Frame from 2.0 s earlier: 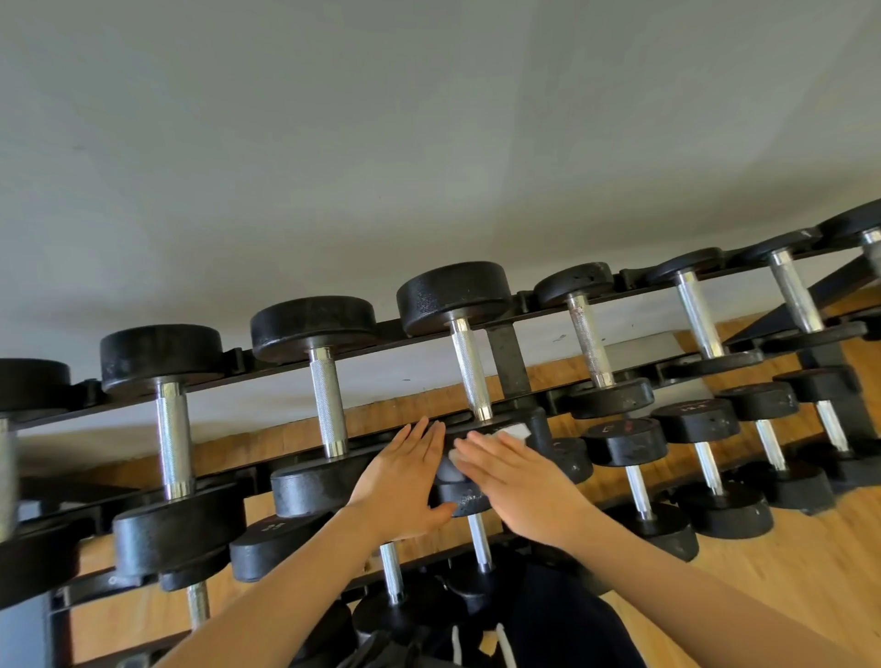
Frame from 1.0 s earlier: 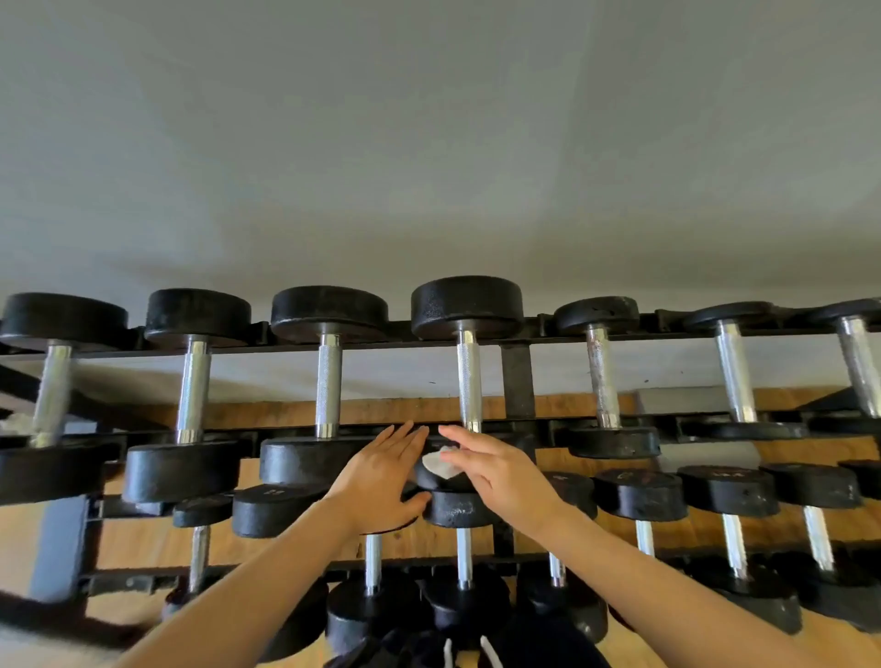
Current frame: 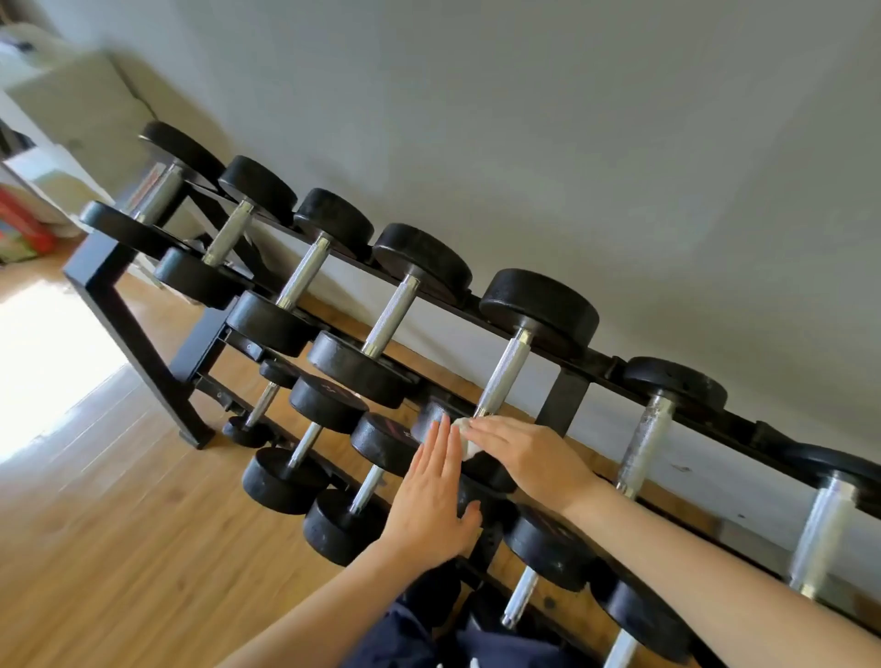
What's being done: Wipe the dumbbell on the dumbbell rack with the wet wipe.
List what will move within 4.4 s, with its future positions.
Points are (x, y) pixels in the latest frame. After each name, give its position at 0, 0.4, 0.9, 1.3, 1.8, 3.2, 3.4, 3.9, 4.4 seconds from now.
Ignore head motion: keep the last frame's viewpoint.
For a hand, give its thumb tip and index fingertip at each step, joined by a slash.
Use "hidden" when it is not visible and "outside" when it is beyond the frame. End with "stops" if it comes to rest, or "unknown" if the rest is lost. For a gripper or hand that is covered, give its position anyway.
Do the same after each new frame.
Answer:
white wet wipe: (467, 438) (493, 405) (522, 369) (519, 360) (516, 349) hidden hidden hidden hidden
left hand: (476, 490)/(451, 416) (480, 499)/(464, 428) (487, 425)/(451, 372) (491, 422)/(460, 373) (495, 420)/(460, 375) (500, 446)/(461, 368) (500, 445)/(464, 369) (490, 443)/(435, 372) (488, 437)/(431, 369)
right hand: (485, 465)/(465, 426) (466, 465)/(456, 429) (533, 389)/(524, 361) (514, 425)/(482, 397) (526, 395)/(497, 367) (505, 382)/(471, 372) (491, 371)/(483, 373) (469, 401)/(473, 395) (466, 382)/(484, 386)

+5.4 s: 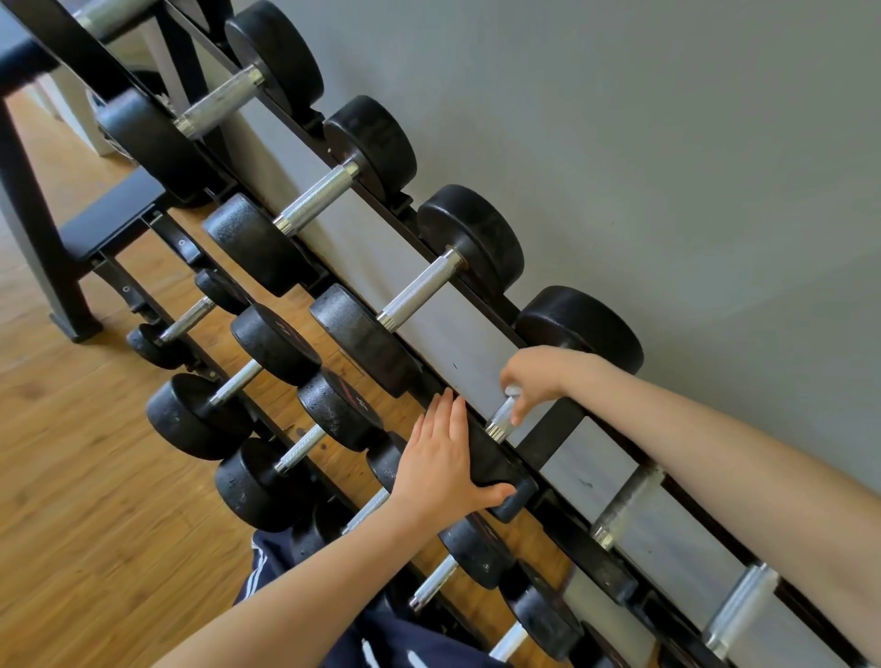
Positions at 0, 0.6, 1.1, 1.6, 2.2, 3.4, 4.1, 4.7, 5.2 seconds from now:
white wet wipe: (512, 393) hidden hidden (570, 416) (542, 404) (553, 383) (530, 419) (526, 428) (537, 412)
left hand: (516, 473)/(462, 379) (515, 475)/(463, 381) (515, 475)/(464, 381) (518, 452)/(475, 377) (533, 445)/(498, 387) (524, 443)/(496, 394) (524, 444)/(494, 401) stops
right hand: (506, 422)/(501, 393) (474, 406)/(490, 413) (486, 407)/(495, 409) (579, 406)/(564, 404) (535, 392)/(524, 396) (569, 374)/(556, 370) (508, 409)/(500, 410) (522, 405)/(511, 398) (539, 386)/(526, 379)

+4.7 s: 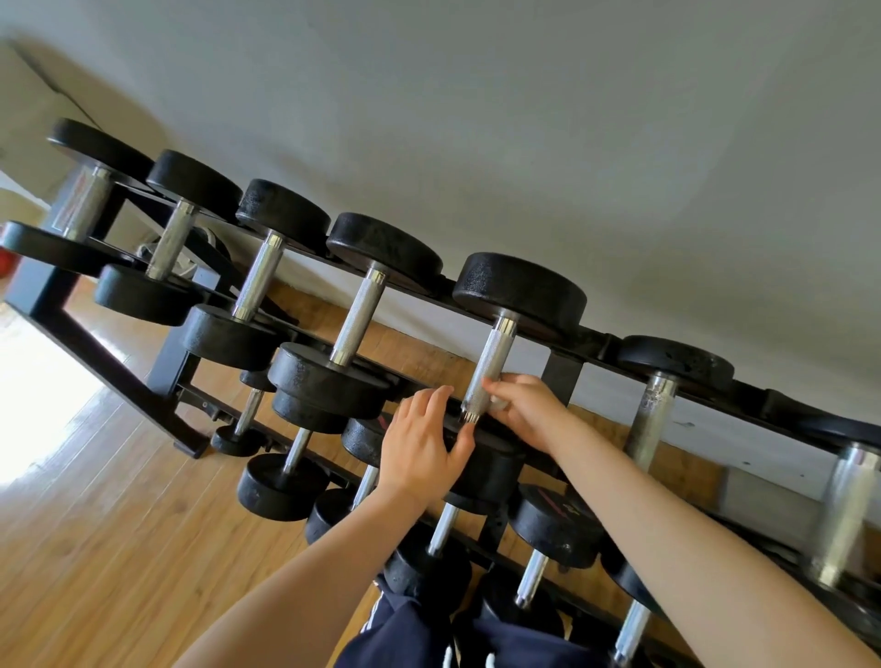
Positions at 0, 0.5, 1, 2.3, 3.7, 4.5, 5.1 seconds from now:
white wet wipe: (497, 401) (502, 381) hidden (478, 407) hidden (498, 336) (486, 339)
left hand: (472, 421)/(449, 389) (471, 421)/(448, 389) (471, 421)/(448, 389) (458, 417)/(444, 394) (454, 418)/(448, 398) (453, 419)/(452, 415) (453, 418)/(452, 420)
right hand: (479, 381)/(476, 378) (489, 357)/(483, 353) (487, 363)/(478, 359) (478, 409)/(466, 391) (481, 427)/(455, 412) (508, 373)/(496, 339) (492, 392)/(491, 331)

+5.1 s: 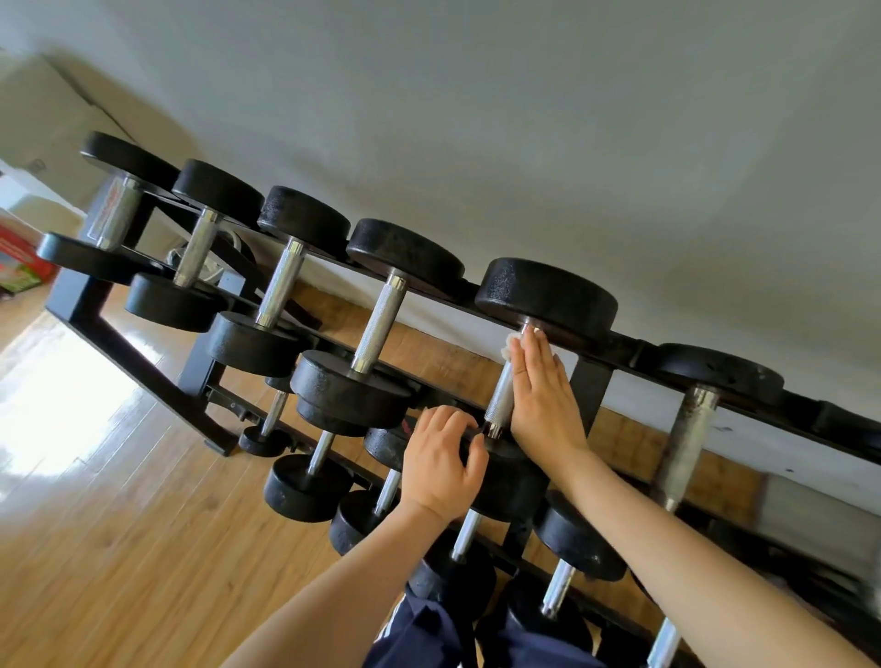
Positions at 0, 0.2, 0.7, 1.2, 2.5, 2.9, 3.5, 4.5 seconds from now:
white wet wipe: (511, 347) (511, 348) (497, 369) hidden hidden hidden (530, 405) (780, 384)
left hand: (477, 432)/(475, 432) (476, 432)/(475, 431) (476, 432)/(474, 428) (478, 431)/(471, 428) (477, 431)/(472, 436) (478, 431)/(473, 435) (503, 462)/(464, 397) (715, 441)/(684, 364)
right hand: (517, 402)/(516, 340) (530, 394)/(518, 337) (499, 384)/(497, 360) (525, 370)/(523, 336) (529, 395)/(526, 341) (524, 400)/(516, 352) (535, 429)/(524, 411) (792, 395)/(796, 366)

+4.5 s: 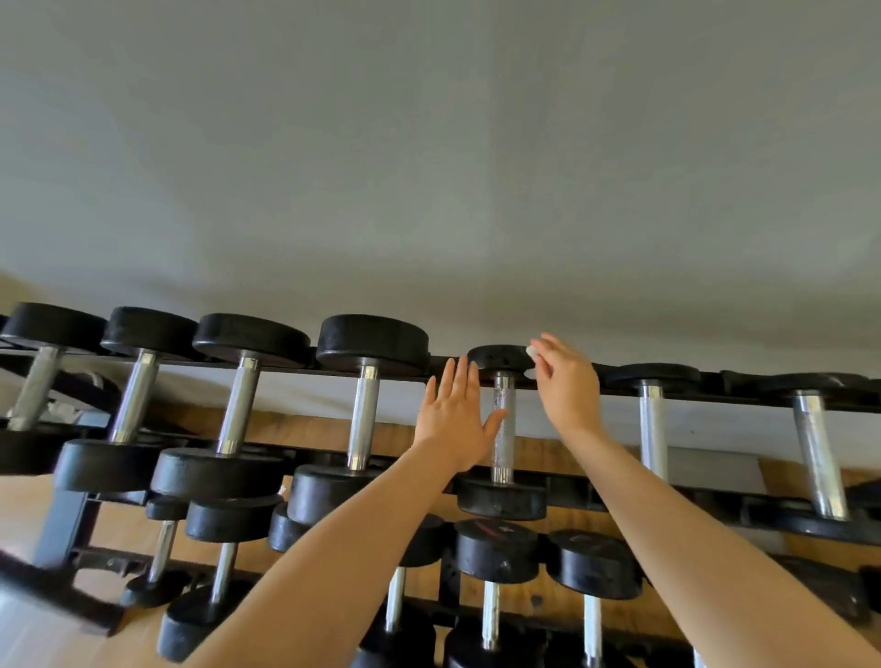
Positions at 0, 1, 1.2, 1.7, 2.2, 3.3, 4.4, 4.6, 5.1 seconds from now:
white wet wipe: (531, 353) hidden hidden hidden hidden (524, 362) hidden hidden (553, 431)
left hand: (501, 405)/(471, 358) (496, 399)/(477, 352) (485, 396)/(474, 348) (436, 361)/(420, 311) (443, 364)/(419, 308) (444, 368)/(419, 310) (445, 370)/(421, 311) (445, 370)/(421, 312) (473, 479)/(471, 419)
right hand: (538, 357)/(537, 338) (500, 375)/(494, 348) (492, 382)/(484, 355) (487, 379)/(478, 353) (519, 366)/(529, 350) (482, 379)/(481, 351) (523, 362)/(535, 342) (492, 390)/(484, 357) (550, 443)/(554, 416)

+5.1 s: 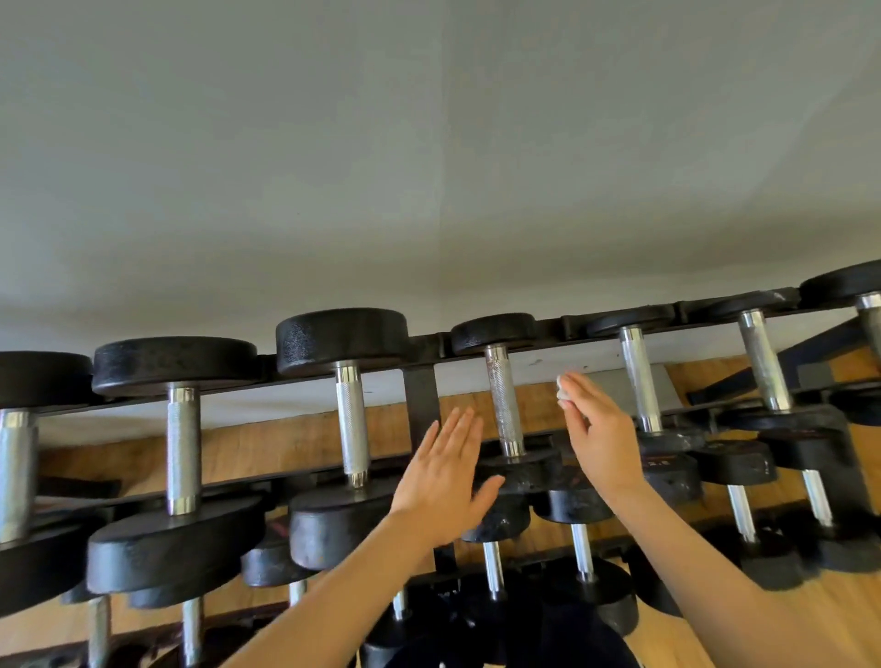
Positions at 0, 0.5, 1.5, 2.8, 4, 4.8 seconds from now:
white wet wipe: (563, 395) (550, 481) (553, 476) hidden (499, 374) (517, 391)
left hand: (508, 467)/(482, 403) (504, 525)/(489, 441) (486, 525)/(476, 448) (452, 499)/(433, 440) (539, 475)/(465, 441) (552, 466)/(463, 452)
right hand: (563, 408)/(561, 380) (509, 508)/(498, 473) (533, 526)/(507, 485) (541, 488)/(522, 461) (515, 390)/(499, 373) (525, 423)/(497, 426)

